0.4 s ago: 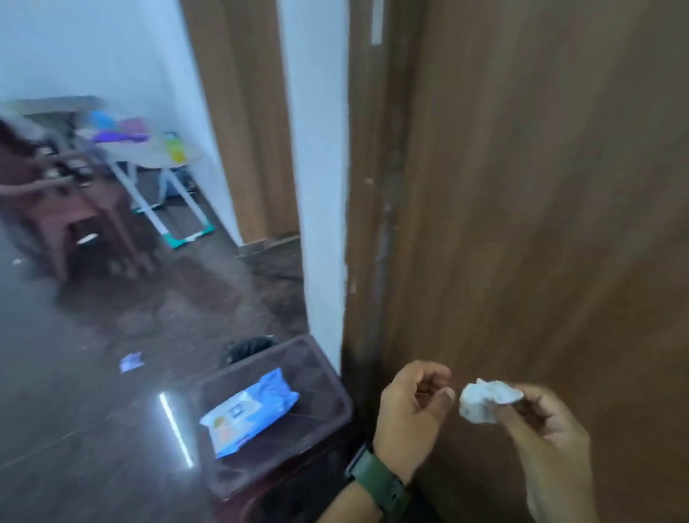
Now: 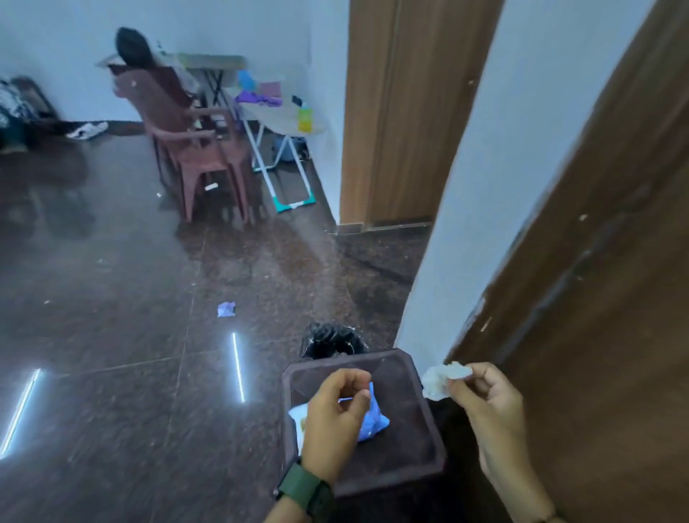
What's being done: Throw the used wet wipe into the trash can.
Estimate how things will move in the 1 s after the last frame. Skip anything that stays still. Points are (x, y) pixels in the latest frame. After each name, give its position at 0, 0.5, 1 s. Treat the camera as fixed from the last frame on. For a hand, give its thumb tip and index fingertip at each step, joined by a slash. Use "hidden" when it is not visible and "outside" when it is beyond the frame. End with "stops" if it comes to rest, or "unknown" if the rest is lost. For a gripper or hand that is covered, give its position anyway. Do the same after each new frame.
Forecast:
crumpled white wet wipe: (442, 380) (361, 304) (332, 305)
left hand: (364, 395)/(373, 383) (322, 334)/(328, 323) (313, 307)/(318, 304)
right hand: (445, 383)/(454, 379) (370, 306)/(364, 299) (348, 316)/(341, 313)

